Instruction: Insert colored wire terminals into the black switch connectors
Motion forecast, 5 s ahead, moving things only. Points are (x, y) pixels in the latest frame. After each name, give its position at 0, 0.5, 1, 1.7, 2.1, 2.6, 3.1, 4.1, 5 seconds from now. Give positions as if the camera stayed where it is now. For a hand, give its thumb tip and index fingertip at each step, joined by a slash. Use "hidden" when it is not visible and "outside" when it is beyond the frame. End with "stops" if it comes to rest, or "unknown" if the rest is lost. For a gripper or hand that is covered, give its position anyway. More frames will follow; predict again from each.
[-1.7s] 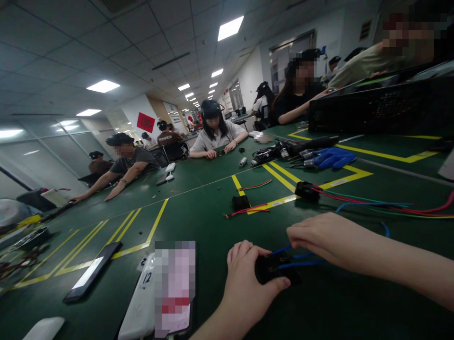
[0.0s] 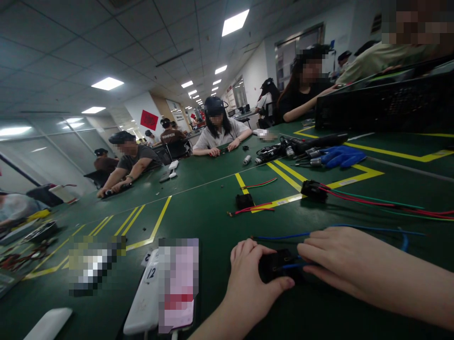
thick blue wire: (355, 260) (363, 259) (384, 255) (388, 250) (378, 246) (383, 246) (379, 247) (344, 238) (298, 243)
right hand: (308, 263)/(305, 271) (325, 271)/(301, 273) (330, 263)/(302, 269) (324, 265)/(305, 274) (330, 261)/(307, 272) (328, 258)/(310, 271) (324, 261)/(312, 277) (317, 237)/(303, 242) (298, 249)/(295, 254)

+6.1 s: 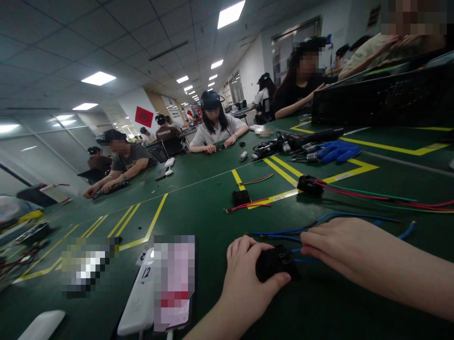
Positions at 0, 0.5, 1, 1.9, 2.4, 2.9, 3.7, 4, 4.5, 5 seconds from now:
blue wire: (333, 246) (340, 248) (342, 247) (337, 241) (337, 240) (338, 241) (339, 239) (339, 241) (338, 230) (324, 241)
right hand: (302, 242)/(303, 253) (304, 246)/(313, 260) (308, 249)/(311, 256) (303, 250)/(307, 258) (305, 248)/(308, 257) (306, 248)/(313, 257) (307, 246)/(313, 257) (307, 248)/(315, 257) (304, 228)/(312, 237) (303, 237)/(271, 232)

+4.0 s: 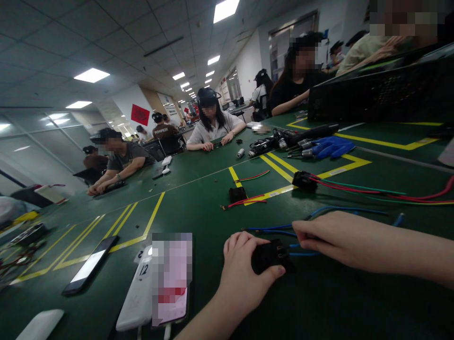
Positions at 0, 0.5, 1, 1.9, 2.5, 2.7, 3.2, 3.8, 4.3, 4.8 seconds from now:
blue wire: (329, 233) (328, 222) (315, 234) (282, 230) stops
blue wire: (309, 254) (309, 254) (309, 254) (336, 243) (332, 239) (333, 239) (332, 236) (334, 237) (331, 237) (327, 237)
right hand: (300, 241)/(307, 249) (296, 221)/(304, 230) (296, 231)/(266, 226) (301, 249)/(307, 260) (300, 246)/(305, 259) (300, 247)/(302, 260) (301, 249)/(293, 257) (298, 252)/(294, 258) (301, 248)/(291, 255) (298, 249)/(298, 257)

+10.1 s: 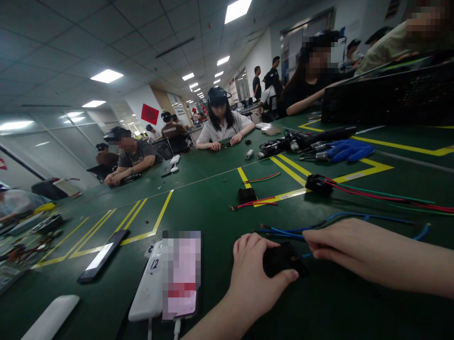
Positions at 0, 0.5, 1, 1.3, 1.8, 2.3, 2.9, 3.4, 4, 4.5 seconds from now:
black switch connector: (283, 260) (283, 260) (283, 261) (285, 268) (282, 258) (266, 243) (261, 232) (244, 195) (243, 202) (243, 202)
thin blue wire: (338, 214) (338, 214) (338, 214) (344, 214) (346, 220) (328, 226) (318, 215) (281, 203) (266, 207) (266, 207)
blue wire: (339, 240) (338, 240) (329, 232) (321, 239) (320, 243) (315, 256) (292, 237) (263, 211) (259, 212) (259, 212)
black connector with red and green wires: (319, 185) (319, 185) (319, 185) (319, 185) (319, 185) (319, 185) (319, 185) (319, 185) (315, 185) (341, 159)
left hand: (292, 277)/(280, 255) (291, 277)/(280, 254) (295, 280)/(284, 255) (295, 284)/(286, 255) (284, 274)/(280, 247) (266, 254)/(262, 232) (253, 250)/(250, 225) (254, 253)/(259, 232) stops
right hand: (312, 252)/(316, 261) (311, 252)/(319, 261) (301, 225)/(289, 230) (296, 237)/(270, 235) (309, 237)/(292, 243) (304, 259)/(286, 268) (286, 237)/(258, 227) (252, 211)/(234, 203) (316, 185)/(317, 164) (349, 164)/(346, 154)

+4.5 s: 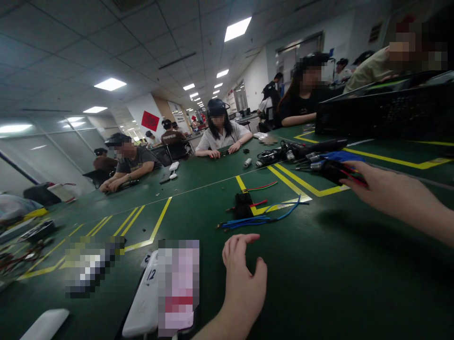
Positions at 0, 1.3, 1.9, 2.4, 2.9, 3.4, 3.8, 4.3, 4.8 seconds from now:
black connector with red and green wires: (335, 172) (279, 271) (270, 265) (265, 261) stops
left hand: (253, 262)/(257, 242) (287, 288)/(280, 261) (278, 279)/(271, 254) (271, 274)/(266, 252) stops
right hand: (342, 176)/(339, 167) (291, 255)/(304, 255) (289, 258)/(298, 254) (284, 234)/(283, 242) (293, 236)/(284, 243) (284, 234)/(290, 245) (285, 232)/(289, 244) (282, 233)/(290, 245) (280, 233)/(287, 243)

